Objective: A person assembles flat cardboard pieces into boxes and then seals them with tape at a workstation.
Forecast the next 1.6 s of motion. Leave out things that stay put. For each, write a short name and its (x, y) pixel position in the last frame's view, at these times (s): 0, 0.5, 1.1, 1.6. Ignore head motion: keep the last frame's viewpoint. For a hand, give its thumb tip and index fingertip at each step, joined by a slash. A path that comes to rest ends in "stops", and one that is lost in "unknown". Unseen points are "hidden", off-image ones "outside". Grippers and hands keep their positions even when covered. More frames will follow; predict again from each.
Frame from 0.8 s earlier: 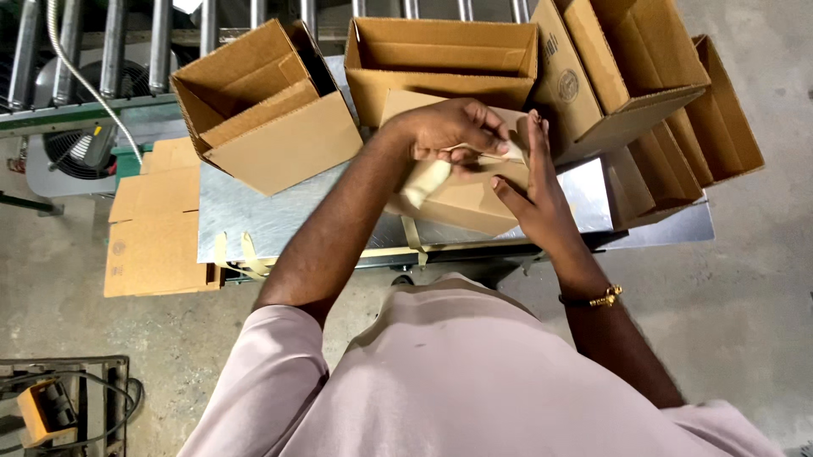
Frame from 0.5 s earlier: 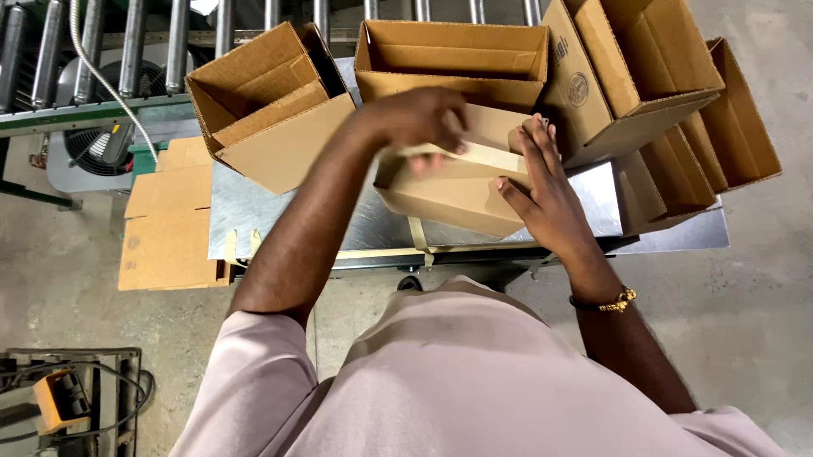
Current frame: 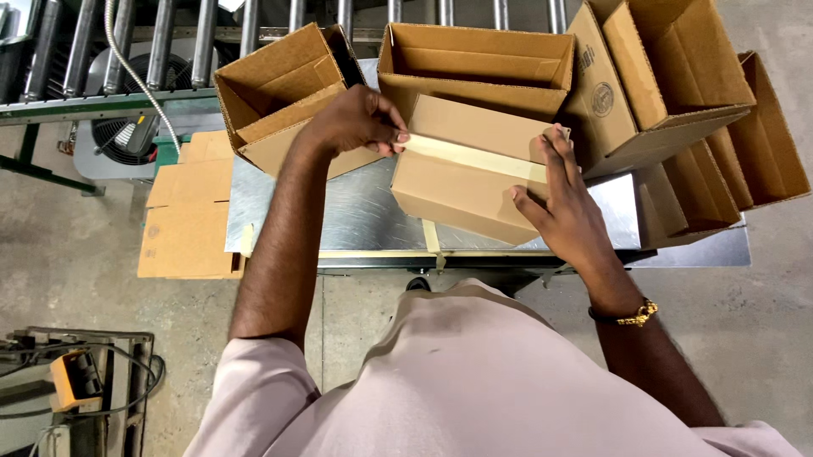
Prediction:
small cardboard box with closed flaps: (475, 170) (475, 168) (484, 174) (507, 191)
left hand: (405, 140)/(404, 137) (401, 137)/(395, 128) (402, 153)/(409, 154) (389, 246)/(399, 177)
right hand: (513, 191)/(537, 136) (511, 190)/(535, 137) (522, 199)/(565, 161) (597, 248)/(604, 180)

